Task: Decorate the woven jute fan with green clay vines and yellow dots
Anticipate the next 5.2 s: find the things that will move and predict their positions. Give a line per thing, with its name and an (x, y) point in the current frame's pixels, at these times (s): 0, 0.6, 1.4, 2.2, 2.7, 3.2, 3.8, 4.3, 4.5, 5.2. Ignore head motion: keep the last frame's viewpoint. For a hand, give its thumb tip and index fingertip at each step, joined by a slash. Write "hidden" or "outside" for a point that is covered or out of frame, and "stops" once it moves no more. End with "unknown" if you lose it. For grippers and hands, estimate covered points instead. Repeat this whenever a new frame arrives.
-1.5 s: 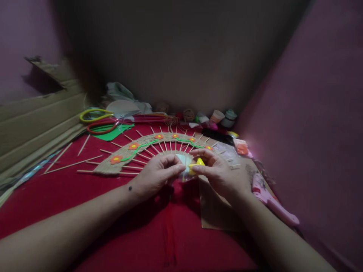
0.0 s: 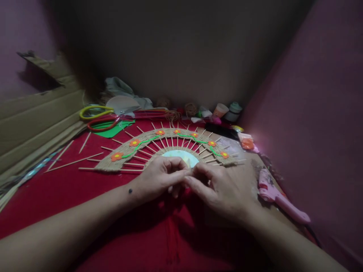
left hand: (193, 174)/(187, 181) (191, 179)/(186, 187) (190, 174)/(186, 185) (184, 179)/(183, 187) (185, 181)/(183, 190) (185, 184)/(184, 191) (181, 172)/(180, 178) (180, 170)/(178, 171) (177, 170)/(176, 169) (187, 169)/(184, 173)
right hand: (189, 177)/(197, 187) (196, 179)/(198, 190) (193, 171)/(197, 184) (194, 179)/(195, 190) (194, 181)/(198, 193) (193, 183)/(195, 194) (191, 180)/(197, 194) (187, 177)/(186, 152) (190, 173)/(184, 161) (188, 174)/(183, 153)

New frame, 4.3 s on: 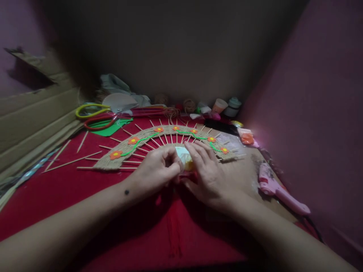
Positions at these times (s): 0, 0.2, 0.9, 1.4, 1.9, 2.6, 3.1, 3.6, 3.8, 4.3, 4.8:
plastic bag of yellow clay: (188, 164) (189, 163) (189, 164) (189, 170) (189, 168) (188, 171) (188, 171) (193, 177) (195, 177) (195, 179) (198, 179)
left hand: (180, 166)/(177, 167) (177, 166)/(175, 165) (186, 165)/(183, 168) (189, 170)/(184, 175) (186, 166)/(186, 170) (189, 169)/(184, 175) (182, 148)/(180, 153) (182, 146)/(182, 153) (183, 151)/(179, 159) (182, 157)/(181, 160) (189, 176)/(190, 180)
right hand: (187, 173)/(185, 147) (190, 169)/(183, 157) (188, 170)/(182, 149) (187, 175)/(181, 155) (188, 174)/(181, 162) (186, 174)/(184, 176) (190, 174)/(187, 175) (192, 181)/(191, 185) (192, 179)/(191, 185) (193, 180)/(189, 184) (191, 181)/(190, 187)

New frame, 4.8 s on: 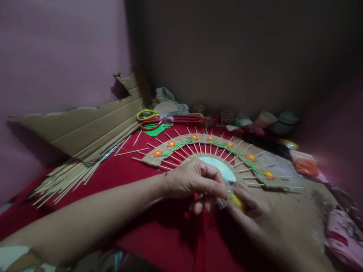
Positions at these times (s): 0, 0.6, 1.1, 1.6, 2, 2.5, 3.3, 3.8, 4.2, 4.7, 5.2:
small yellow clay dot: hidden (216, 186) (222, 194) (225, 198) (222, 185) hidden hidden hidden hidden hidden (174, 151)
left hand: (227, 193)/(226, 198) (222, 200)/(223, 189) (226, 200)/(232, 198) (224, 199)/(232, 201) (221, 186)/(222, 185) (168, 145)/(169, 145) (169, 150)/(170, 151) (169, 149)/(168, 152) (168, 155)/(164, 159) (166, 152)/(167, 152) (164, 153)/(164, 154)

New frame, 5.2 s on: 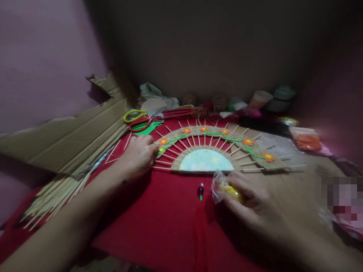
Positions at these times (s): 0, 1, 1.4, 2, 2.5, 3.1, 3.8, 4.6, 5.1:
small yellow clay dot: hidden hidden hidden hidden (219, 181) (210, 169) (214, 177) (214, 177) (184, 126)
left hand: (156, 152)/(157, 153) (210, 179)/(213, 184) (217, 184)/(214, 189) (223, 188)/(219, 197) (221, 183)/(216, 187) (212, 170)/(208, 172) (217, 177)/(219, 176) (218, 177)/(227, 180) (187, 131)/(190, 128)
right hand: (223, 189)/(219, 198) (222, 188)/(216, 187) (222, 188)/(219, 188) (226, 193)/(222, 195) (224, 189)/(222, 192) (224, 188)/(220, 192) (224, 191)/(221, 193) (224, 189)/(222, 195) (224, 188)/(229, 199)

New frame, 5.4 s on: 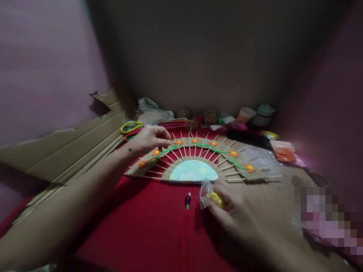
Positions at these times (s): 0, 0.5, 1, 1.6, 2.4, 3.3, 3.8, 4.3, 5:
left hand: (172, 144)/(170, 143) (175, 143)/(172, 145) (173, 144)/(171, 144) (170, 147)/(171, 146) (167, 150)/(167, 155) (165, 151)/(166, 154) (200, 184)/(206, 188) (207, 193)/(206, 200) (205, 196)/(203, 205)
right hand: (208, 197)/(211, 207) (208, 195)/(210, 206) (208, 197)/(210, 207) (209, 197)/(209, 206) (208, 199)/(208, 206) (209, 197)/(211, 207) (207, 195)/(206, 196) stops

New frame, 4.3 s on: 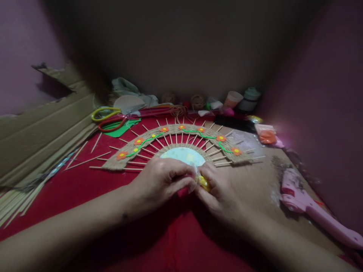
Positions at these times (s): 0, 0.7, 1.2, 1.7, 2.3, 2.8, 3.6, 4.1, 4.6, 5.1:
plastic bag of yellow clay: (201, 181) (200, 183) (198, 188) (199, 186) (195, 187) (195, 187) (195, 187) (197, 187) (199, 185) (200, 184)
left hand: (193, 180)/(192, 187) (192, 184)/(189, 193) (193, 188)/(193, 196) (195, 180)/(191, 186) (184, 160)/(180, 163) (180, 150)/(177, 158) (177, 150)/(176, 154) (180, 170)/(181, 169) (179, 177)/(182, 173) (180, 160)/(185, 162)

